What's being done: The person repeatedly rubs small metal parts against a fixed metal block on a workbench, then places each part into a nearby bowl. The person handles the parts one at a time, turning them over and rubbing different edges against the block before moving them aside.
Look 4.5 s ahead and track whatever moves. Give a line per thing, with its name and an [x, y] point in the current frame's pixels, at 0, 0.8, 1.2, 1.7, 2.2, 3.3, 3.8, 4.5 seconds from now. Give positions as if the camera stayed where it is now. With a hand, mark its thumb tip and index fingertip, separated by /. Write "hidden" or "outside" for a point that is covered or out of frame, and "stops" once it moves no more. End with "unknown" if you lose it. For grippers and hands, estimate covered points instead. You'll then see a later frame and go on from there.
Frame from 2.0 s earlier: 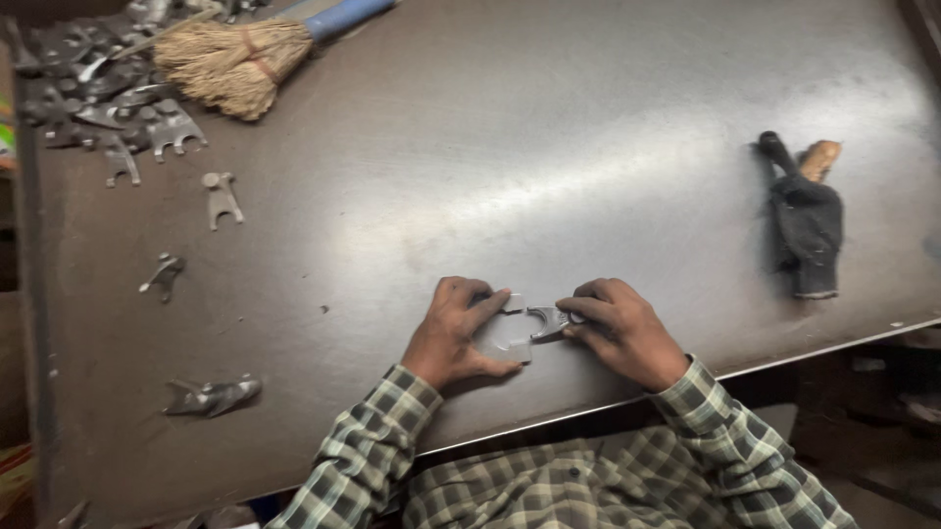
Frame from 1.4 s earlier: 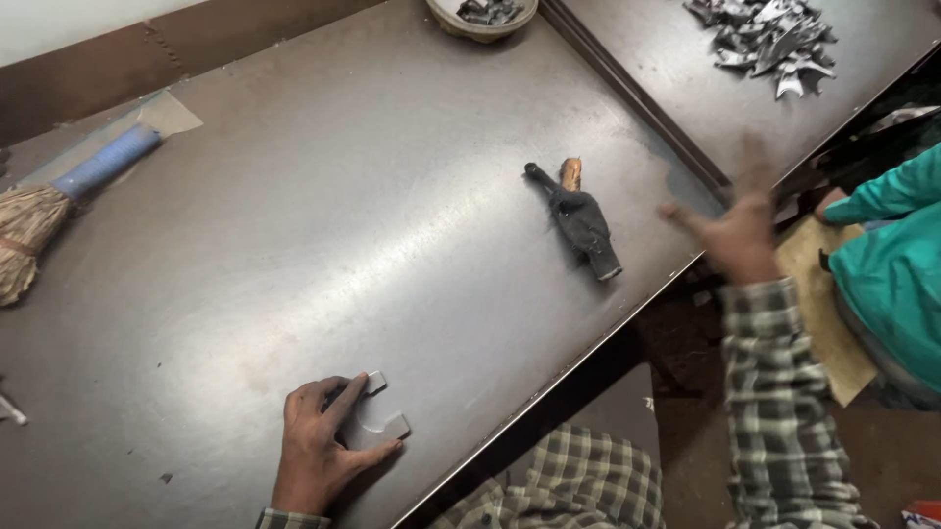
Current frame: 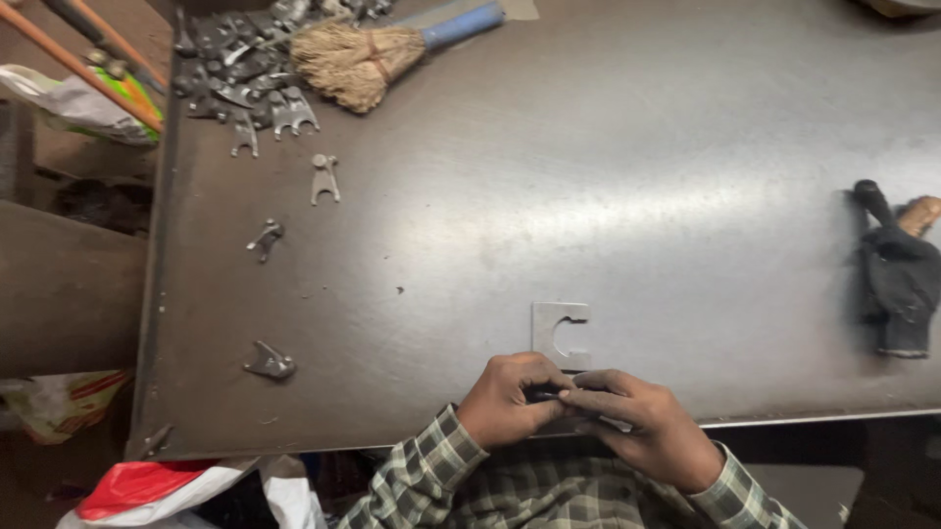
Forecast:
flat notched metal gauge plate: [557, 334] [564, 338] [564, 340] [565, 341] [566, 340] [570, 356] [564, 344] [564, 344]
small metal shift fork: [551, 394] [610, 340] [610, 339] [636, 334] [613, 342] [377, 380] [312, 410] [312, 410]
small metal shift fork: [269, 361] [269, 361] [269, 361] [269, 361] [269, 361] [269, 361] [285, 365] [510, 364]
left hand: [572, 409]/[571, 391] [577, 381]/[573, 303] [577, 382]/[577, 307] [577, 383]/[578, 308] [578, 384]/[578, 310] [583, 357]/[568, 293] [299, 369]/[284, 360] [530, 394]/[524, 383]
right hand: [584, 430]/[563, 390] [618, 353]/[617, 324] [611, 353]/[617, 327] [644, 357]/[651, 322] [624, 355]/[625, 329] [436, 427]/[412, 353] [543, 387]/[544, 350] [532, 378]/[514, 354]

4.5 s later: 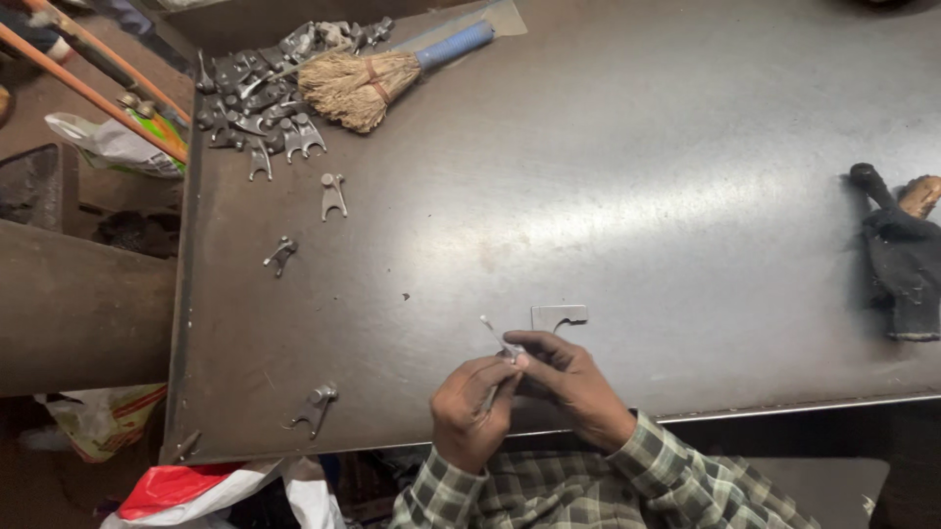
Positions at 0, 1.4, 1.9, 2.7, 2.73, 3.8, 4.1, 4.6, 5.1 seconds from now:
small metal shift fork: [504, 353] [610, 338] [633, 329] [617, 337] [613, 337] [478, 350] [300, 388] stops
pale gray metal shift fork: [334, 195] [334, 195] [334, 195] [334, 195] [334, 195] [334, 195] [334, 195] [334, 195] [421, 243]
left hand: [517, 375]/[510, 365] [577, 372]/[578, 305] [576, 376]/[580, 305] [577, 374]/[578, 306] [576, 374]/[578, 306] [586, 355]/[586, 305] [573, 371]/[568, 317] [355, 191]/[316, 173] [417, 235]/[412, 226]
right hand: [522, 362]/[507, 342] [628, 345]/[623, 320] [662, 353]/[647, 324] [628, 349]/[625, 318] [627, 349]/[624, 318] [510, 381]/[481, 337] [553, 359]/[544, 314] [704, 374]/[716, 352] [688, 369]/[698, 341]

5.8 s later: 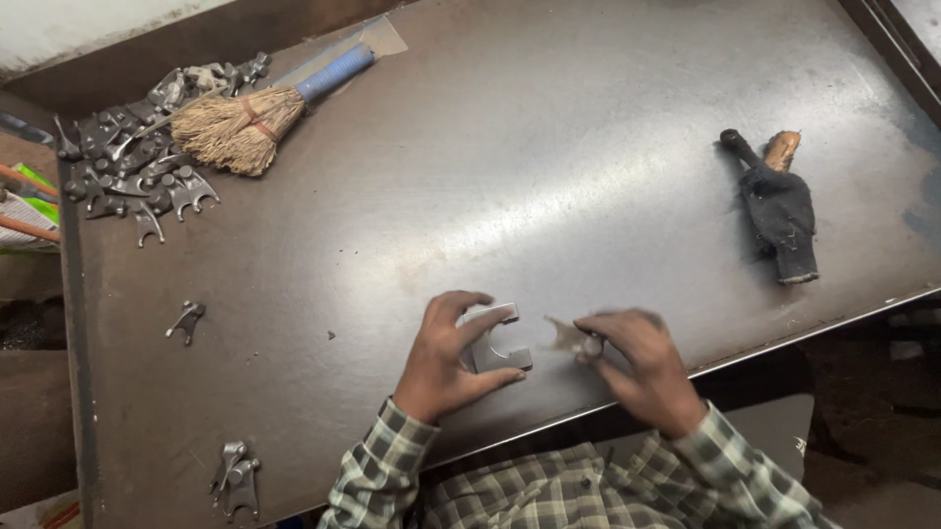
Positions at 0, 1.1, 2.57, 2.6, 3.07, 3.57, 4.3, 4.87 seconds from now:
flat notched metal gauge plate: [497, 341] [502, 339] [490, 348] [489, 343] [491, 344] [506, 326] [508, 315] [508, 315]
pale gray metal shift fork: [573, 339] [549, 334] [596, 359] [615, 356] hidden hidden hidden hidden
left hand: [523, 382]/[509, 312] [518, 378]/[510, 306] [508, 373]/[506, 306] [508, 372]/[506, 304] [512, 371]/[502, 304] [523, 373]/[508, 371] [161, 163]/[69, 148] [205, 146]/[151, 121]
right hand: [582, 361]/[579, 325] [560, 342]/[554, 316] [627, 358]/[613, 335] [646, 357]/[630, 335] [790, 275]/[857, 205] [688, 289]/[720, 260] unknown

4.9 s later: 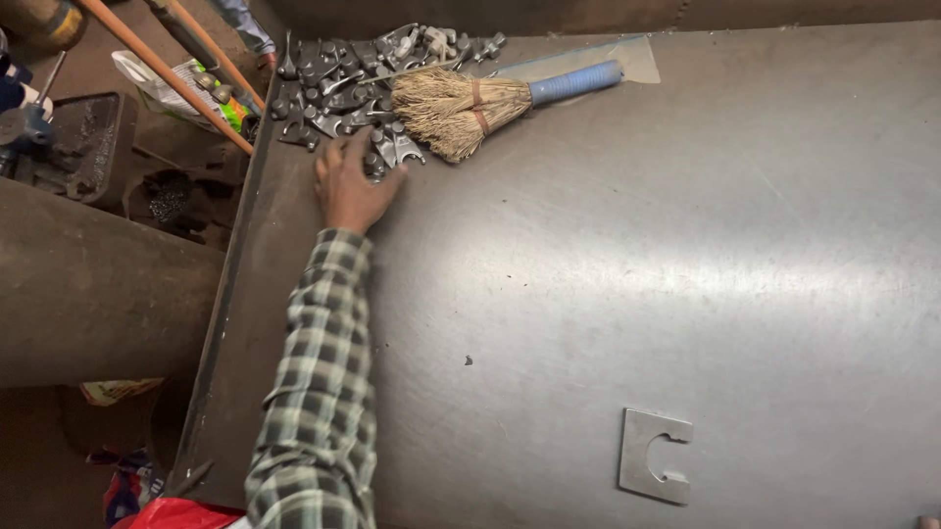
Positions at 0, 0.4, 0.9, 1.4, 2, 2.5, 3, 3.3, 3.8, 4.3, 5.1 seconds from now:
flat notched metal gauge plate: [653, 456] [653, 456] [653, 456] [648, 473] [641, 496] [645, 498] [649, 501] [653, 504] [660, 506] [663, 511] [671, 520]
small metal shift fork: hidden [411, 170] [672, 341] [795, 498] [774, 520] outside outside outside outside outside outside
small metal shift fork: hidden hidden [669, 335] [829, 510] stops
pair of metal shift forks: hidden [411, 170] [677, 330] [806, 459] stops
left hand: [414, 161]/[372, 114] [442, 166]/[414, 133] [685, 363]/[698, 321] outside/[814, 478] outside/[690, 488] outside/[687, 488] outside/[688, 484] outside/[692, 486] stops

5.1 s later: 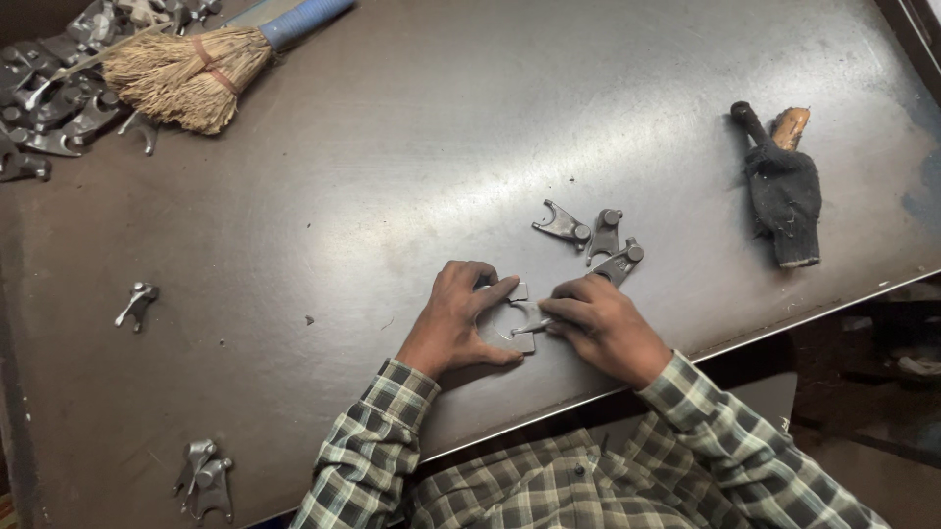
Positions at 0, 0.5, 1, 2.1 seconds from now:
small metal shift fork: [535, 326] [506, 362] outside hidden
small metal shift fork: [616, 264] [616, 264] [616, 264] [556, 314]
left hand: [517, 364]/[514, 286] [518, 387]/[506, 323] outside [519, 364]/[507, 282]
right hand: [551, 329]/[543, 304] [533, 385]/[515, 352] [497, 413]/[480, 350] [573, 328]/[568, 301]

